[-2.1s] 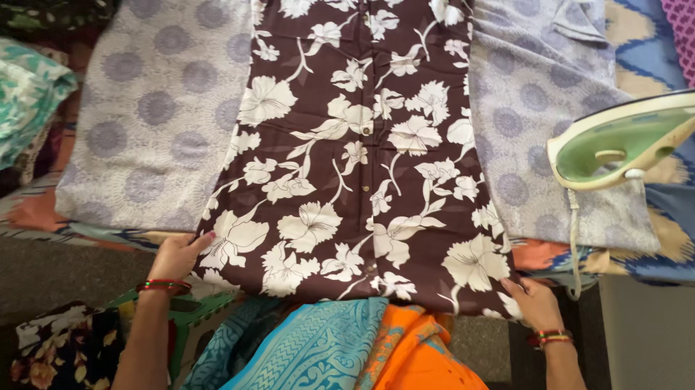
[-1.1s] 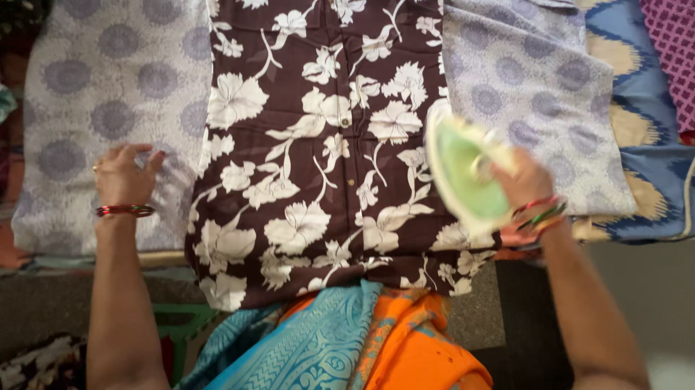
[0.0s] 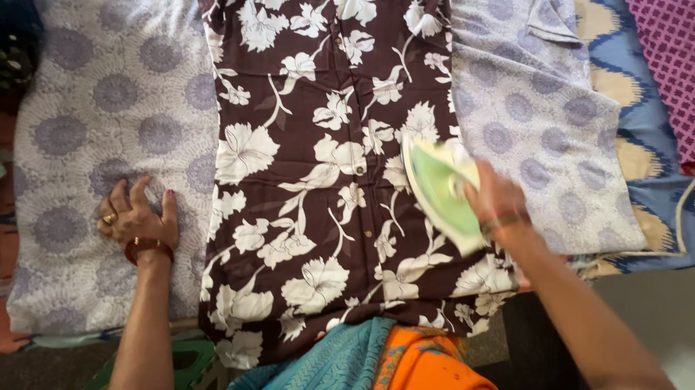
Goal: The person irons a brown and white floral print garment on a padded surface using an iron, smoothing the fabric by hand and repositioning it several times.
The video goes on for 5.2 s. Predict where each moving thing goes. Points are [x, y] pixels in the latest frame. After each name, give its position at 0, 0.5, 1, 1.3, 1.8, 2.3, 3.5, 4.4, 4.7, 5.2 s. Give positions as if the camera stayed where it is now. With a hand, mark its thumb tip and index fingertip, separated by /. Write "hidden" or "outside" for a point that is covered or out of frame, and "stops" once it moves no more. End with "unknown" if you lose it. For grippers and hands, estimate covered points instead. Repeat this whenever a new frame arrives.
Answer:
green and white iron: [447, 195] [396, 69] [418, 171] [383, 83] [432, 252] [388, 147] [419, 197] [433, 155] [456, 174] [419, 79]
right hand: [462, 186]/[475, 172] [412, 49]/[420, 37] [433, 162]/[445, 146] [396, 77]/[407, 63] [450, 251]/[459, 227] [400, 131]/[414, 118] [433, 193]/[443, 175] [453, 149]/[461, 125] [475, 167]/[489, 153] [433, 62]/[446, 47]

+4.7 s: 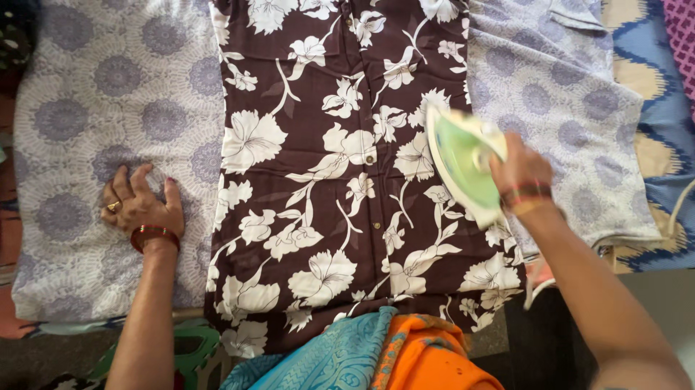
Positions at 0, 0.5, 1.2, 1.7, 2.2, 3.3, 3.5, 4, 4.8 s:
green and white iron: [469, 163] [437, 59] [401, 70] [469, 246] [473, 98] [426, 123] [411, 150] [330, 203] [332, 220]
left hand: [170, 185]/[149, 175] [170, 186]/[148, 172] [171, 182]/[149, 170] [165, 185]/[144, 172] [170, 179]/[150, 166] [163, 172]/[141, 161] [166, 172]/[142, 159] [171, 174]/[145, 161] [171, 178]/[149, 166]
right hand: [491, 157]/[506, 142] [454, 41]/[468, 25] [413, 52]/[427, 27] [489, 251]/[500, 225] [488, 87]/[506, 76] [437, 108]/[452, 95] [429, 147]/[441, 126] [334, 190]/[340, 181] [334, 211]/[339, 174]

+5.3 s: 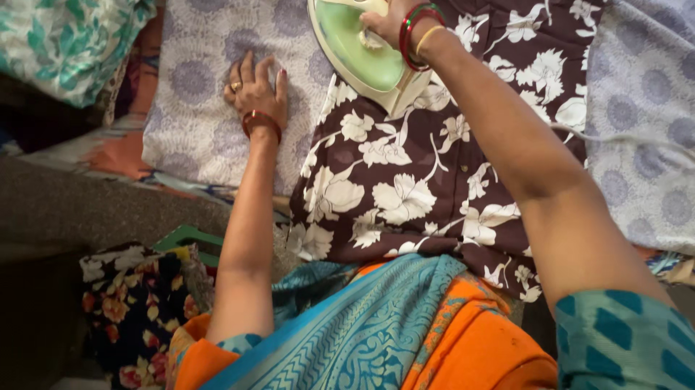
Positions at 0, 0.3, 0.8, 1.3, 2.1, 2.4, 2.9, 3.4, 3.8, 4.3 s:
green and white iron: [366, 46] [367, 179] [457, 157] outside outside outside [437, 7] [411, 49] [471, 171] outside
left hand: [283, 73]/[271, 61] [280, 71]/[267, 59] [290, 75]/[279, 63] [293, 77]/[281, 63] [300, 76]/[286, 61] stops
right hand: [365, 21]/[380, 0] [385, 190]/[377, 146] [471, 148]/[471, 133] outside outside outside outside [421, 32]/[423, 6] [487, 165]/[503, 130] outside

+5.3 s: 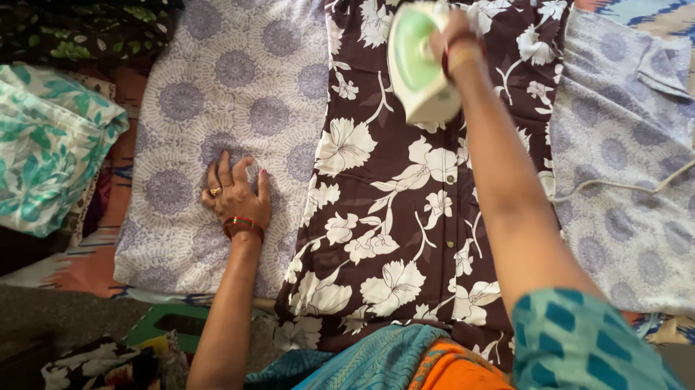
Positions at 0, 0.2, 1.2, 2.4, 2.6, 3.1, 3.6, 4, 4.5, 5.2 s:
green and white iron: [422, 63] [419, 74] [390, 115] [365, 337] [341, 291] [322, 308] [421, 320] [378, 169] [387, 254] outside
left hand: [263, 173]/[248, 160] [263, 174]/[248, 163] [263, 173]/[246, 160] [250, 166]/[240, 158] [244, 164]/[237, 153] [186, 169]/[205, 138] [217, 173]/[227, 149] [230, 166]/[236, 147] [227, 153]/[237, 135] [230, 176]/[232, 162]
right hand: [435, 30]/[447, 17] [427, 49]/[437, 33] [396, 97]/[406, 73] [393, 319]/[378, 279] [366, 261]/[364, 223] [331, 267]/[321, 232] [427, 287]/[434, 249] [387, 144]/[396, 119] [381, 227]/[382, 190] outside

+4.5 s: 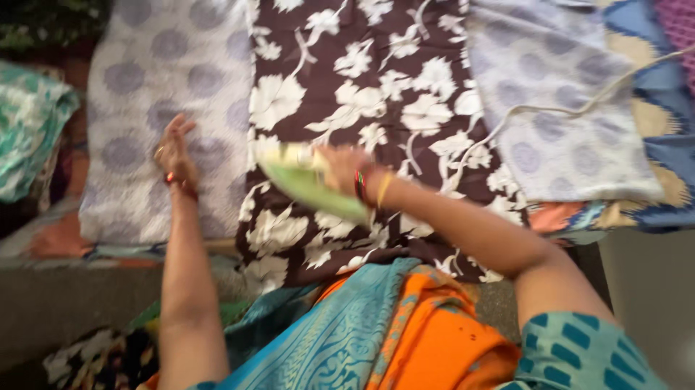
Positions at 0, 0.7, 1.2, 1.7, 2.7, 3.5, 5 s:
green and white iron: [315, 181] outside [647, 59] [615, 83] [625, 83] [625, 83] [433, 65]
brown and white floral garment: [367, 121] [367, 121] [367, 121] [367, 121] [353, 108] [361, 158] [361, 158]
left hand: [170, 128]/[181, 117] [181, 153]/[186, 145] [204, 153]/[197, 157] [228, 152]/[211, 152] [220, 144]/[218, 150] [233, 233]/[217, 237] [203, 155]/[182, 145]
right hand: [322, 173]/[317, 142] outside [632, 93]/[647, 87] [577, 121]/[596, 119] [487, 131]/[495, 131] [583, 178]/[588, 170] [435, 36]/[451, 26]

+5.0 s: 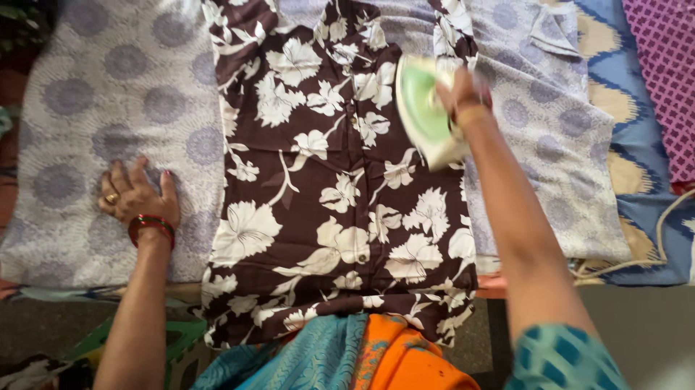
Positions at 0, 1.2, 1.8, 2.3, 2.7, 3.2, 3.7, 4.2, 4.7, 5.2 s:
green and white iron: [431, 110] [437, 212] [420, 95] [411, 243] [377, 136] [452, 262] [429, 137] [454, 232] [441, 241] [426, 251]
left hand: [168, 178]/[144, 166] [174, 186]/[146, 171] [175, 185]/[148, 167] [166, 193]/[141, 177] [164, 189]/[138, 170] [162, 199]/[138, 183] [159, 193]/[137, 176] [160, 203]/[137, 186] [163, 197]/[137, 179] [175, 196]/[148, 179]
right hand: [436, 78]/[454, 69] [443, 203]/[457, 189] [427, 72]/[444, 56] [426, 243]/[443, 225] [382, 113]/[400, 108] [465, 260]/[485, 250] [438, 120]/[453, 119] [464, 228]/[481, 215] unknown

